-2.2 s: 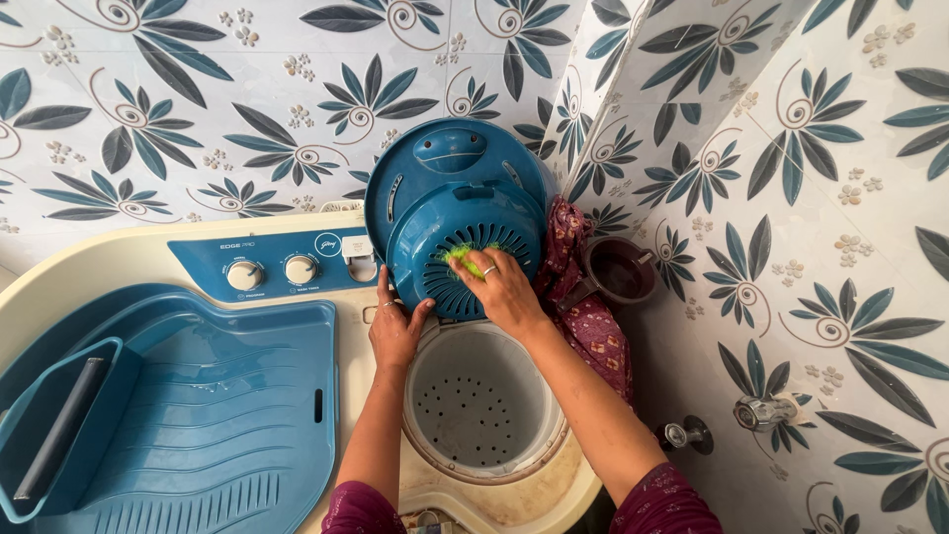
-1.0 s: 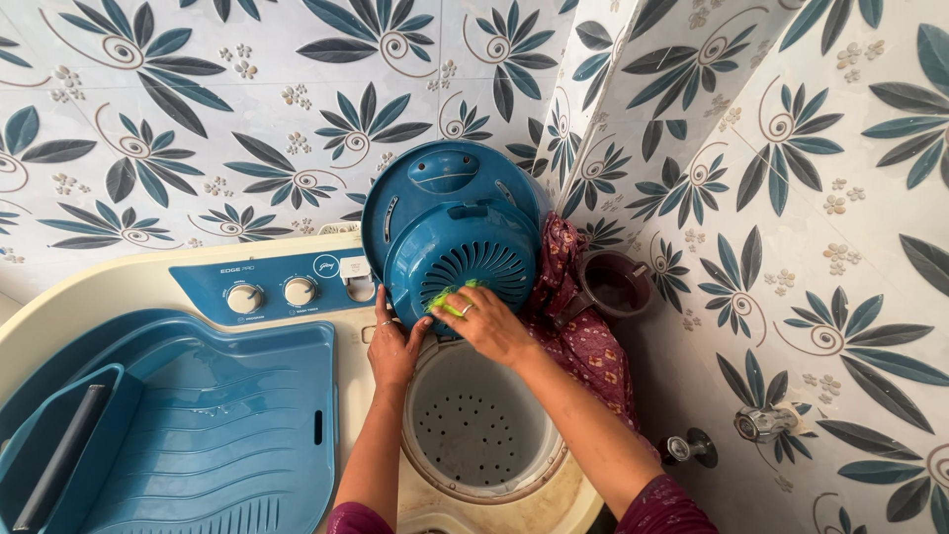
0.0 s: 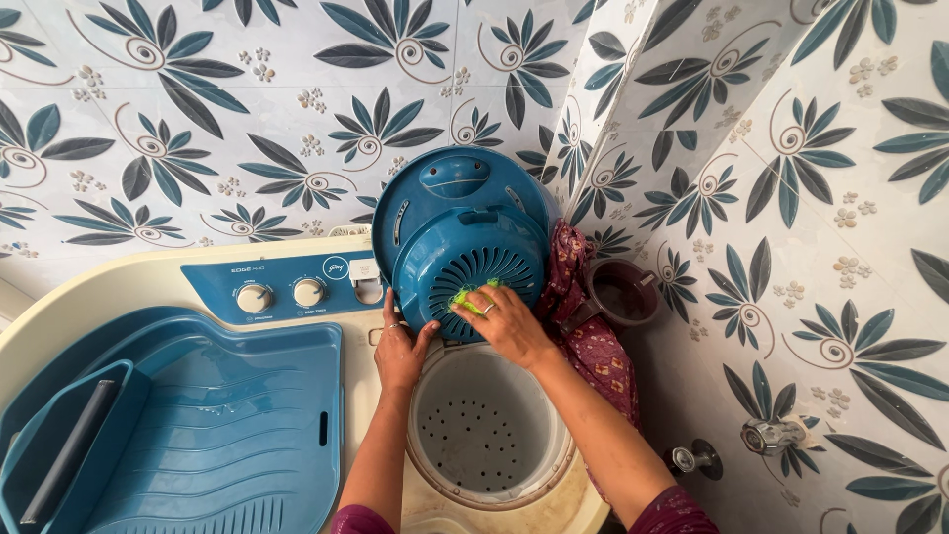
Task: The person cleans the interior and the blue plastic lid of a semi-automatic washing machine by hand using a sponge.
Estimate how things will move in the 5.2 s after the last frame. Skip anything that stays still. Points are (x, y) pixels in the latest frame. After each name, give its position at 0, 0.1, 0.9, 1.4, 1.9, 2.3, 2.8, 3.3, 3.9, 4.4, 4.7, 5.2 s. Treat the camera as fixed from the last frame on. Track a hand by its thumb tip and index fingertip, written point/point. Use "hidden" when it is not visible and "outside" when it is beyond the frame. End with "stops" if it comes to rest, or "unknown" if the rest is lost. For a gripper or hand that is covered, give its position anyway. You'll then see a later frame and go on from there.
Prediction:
green mesh scrubbing sponge: (472, 297) (462, 300) (450, 297) (459, 296) (473, 294) (476, 294) (464, 288) (478, 280) (487, 271) (493, 276) (495, 264) (498, 257)
right hand: (479, 319)/(455, 304) (467, 321)/(445, 304) (461, 324)/(436, 304) (470, 323)/(442, 305) (484, 321)/(453, 304) (487, 320)/(452, 304) (476, 315)/(443, 293) (483, 306)/(455, 283) (492, 299)/(468, 271) (498, 305)/(475, 275) (497, 294)/(478, 264) (497, 297)/(485, 258)

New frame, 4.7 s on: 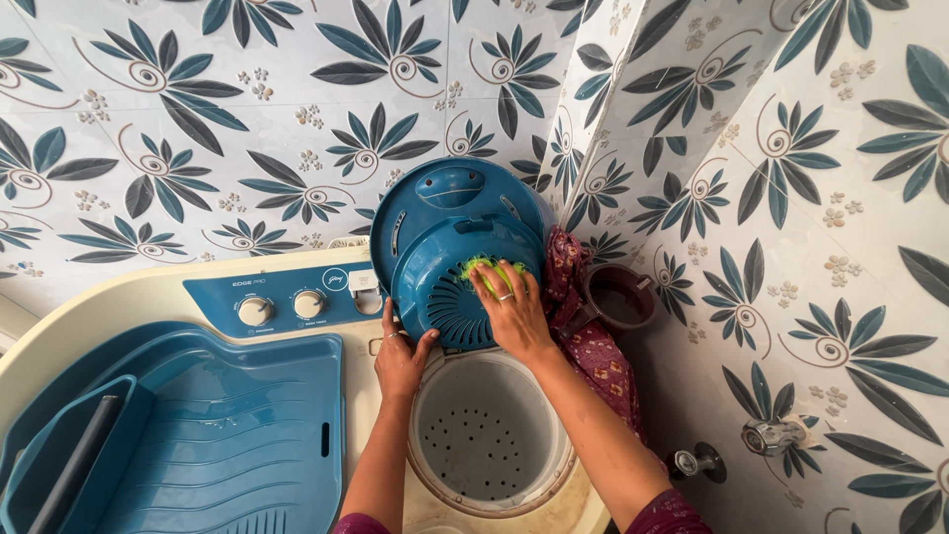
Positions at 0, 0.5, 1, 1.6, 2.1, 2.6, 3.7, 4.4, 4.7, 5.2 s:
green mesh scrubbing sponge: (491, 271) (493, 265) (494, 267) (501, 267) (500, 274) (492, 289) (508, 283) (505, 290) (505, 307) (609, 307)
right hand: (493, 302)/(473, 272) (493, 304)/(480, 266) (496, 304)/(483, 266) (501, 303)/(492, 262) (500, 308)/(489, 270) (502, 316)/(489, 287) (509, 315)/(505, 274) (508, 321)/(497, 280) (522, 307)/(505, 302) (611, 290)/(614, 292)

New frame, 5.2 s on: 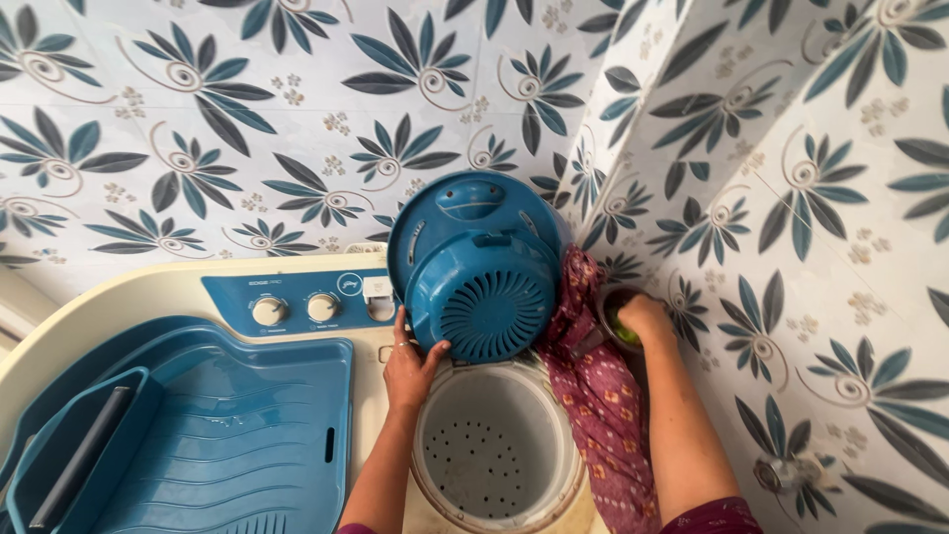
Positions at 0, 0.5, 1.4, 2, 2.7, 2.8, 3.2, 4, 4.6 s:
green mesh scrubbing sponge: (624, 329) (625, 310) (429, 287) (459, 261) (520, 256) (538, 258) (554, 284) (532, 290) (525, 298)
left hand: (451, 344)/(394, 309) (452, 347)/(397, 310) (446, 359)/(413, 319) (450, 358)/(405, 314) stops
right hand: (628, 312)/(631, 314) (621, 293)/(609, 292) (430, 315)/(420, 297) (473, 290)/(447, 264) (522, 288)/(517, 247) (539, 284)/(537, 248) (554, 300)/(558, 264) (520, 300)/(533, 284) (524, 311)/(522, 294)

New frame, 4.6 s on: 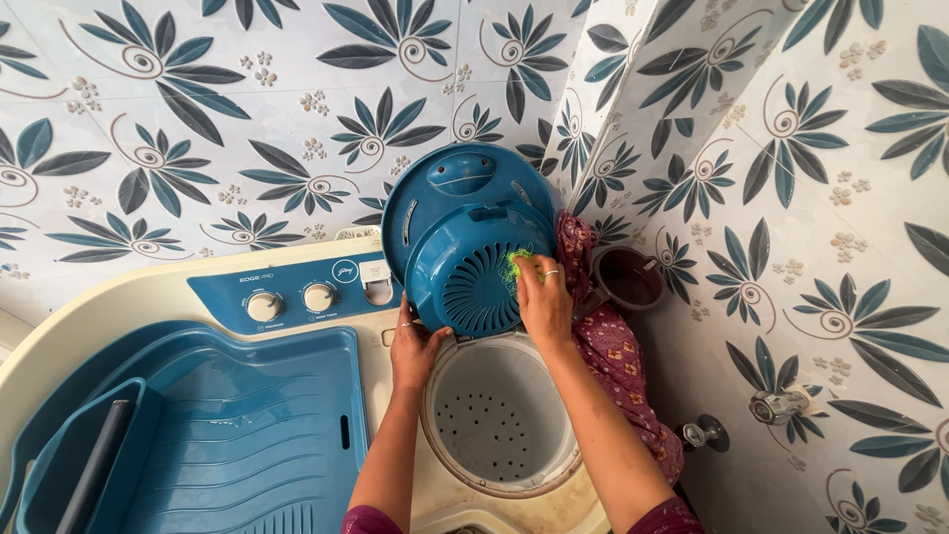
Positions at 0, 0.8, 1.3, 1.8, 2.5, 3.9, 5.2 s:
green mesh scrubbing sponge: (517, 264) (509, 279) (510, 274) (513, 265) (508, 274) (503, 268) (497, 265)
right hand: (518, 277)/(514, 260) (507, 297)/(498, 265) (509, 295)/(497, 259) (510, 288)/(498, 247) (509, 294)/(490, 261) (491, 286)/(477, 270) (494, 273)/(486, 266)

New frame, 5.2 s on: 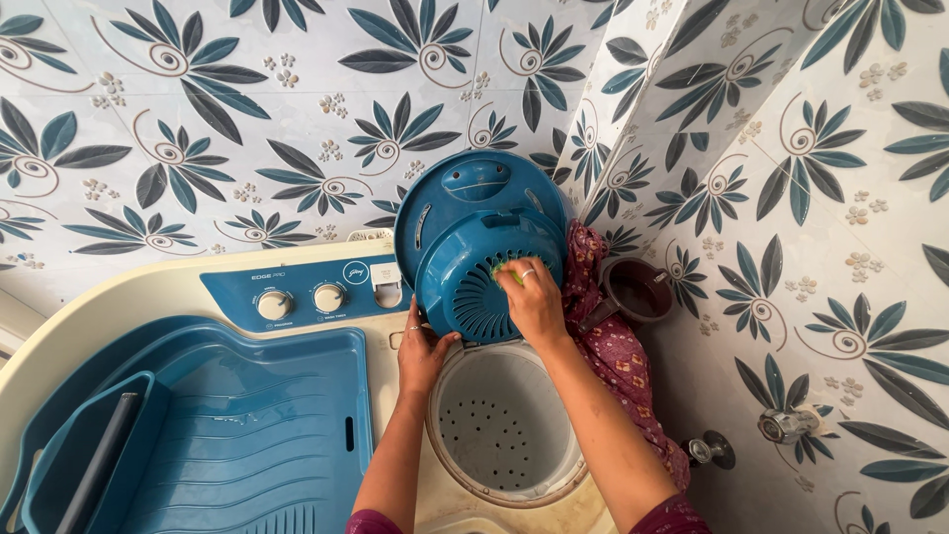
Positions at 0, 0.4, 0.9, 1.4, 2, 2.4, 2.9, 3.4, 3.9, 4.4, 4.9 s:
green mesh scrubbing sponge: (509, 271) (499, 258) (498, 264) (506, 268) (503, 273) (508, 282) (525, 297) (532, 284) (568, 286) (601, 287) (628, 288)
right hand: (505, 279)/(497, 272) (493, 268)/(490, 265) (496, 276)/(490, 276) (499, 287)/(492, 286) (495, 287)/(489, 286) (499, 300)/(490, 298) (514, 314)/(506, 311) (527, 293)/(525, 287) (566, 285)/(564, 282) (623, 299)/(611, 291) (614, 269)/(614, 274)

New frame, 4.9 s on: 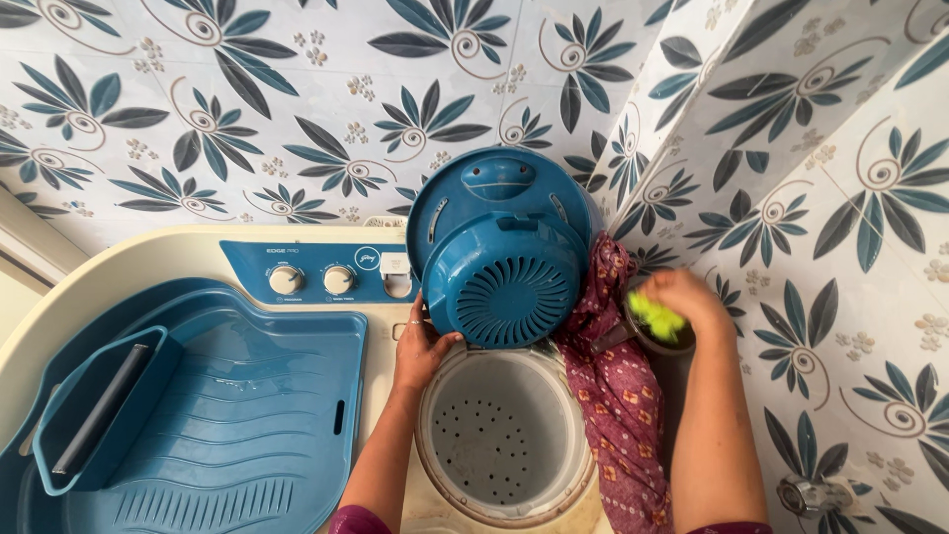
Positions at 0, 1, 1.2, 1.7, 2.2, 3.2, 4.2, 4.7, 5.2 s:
green mesh scrubbing sponge: (654, 314) (456, 348) (442, 382) (456, 351) (439, 369) (449, 357) (648, 317) (649, 287) (501, 242)
left hand: (461, 338)/(418, 290) (451, 326)/(423, 288) (451, 322)/(421, 286) (446, 331)/(418, 292) (425, 327)/(425, 306) stops
right hand: (641, 292)/(641, 297) (459, 363)/(455, 350) (453, 410)/(437, 388) (464, 374)/(465, 355) (456, 397)/(453, 384) (451, 384)/(455, 351) (653, 305)/(648, 308) (643, 267)/(627, 272) (512, 226)/(489, 217)

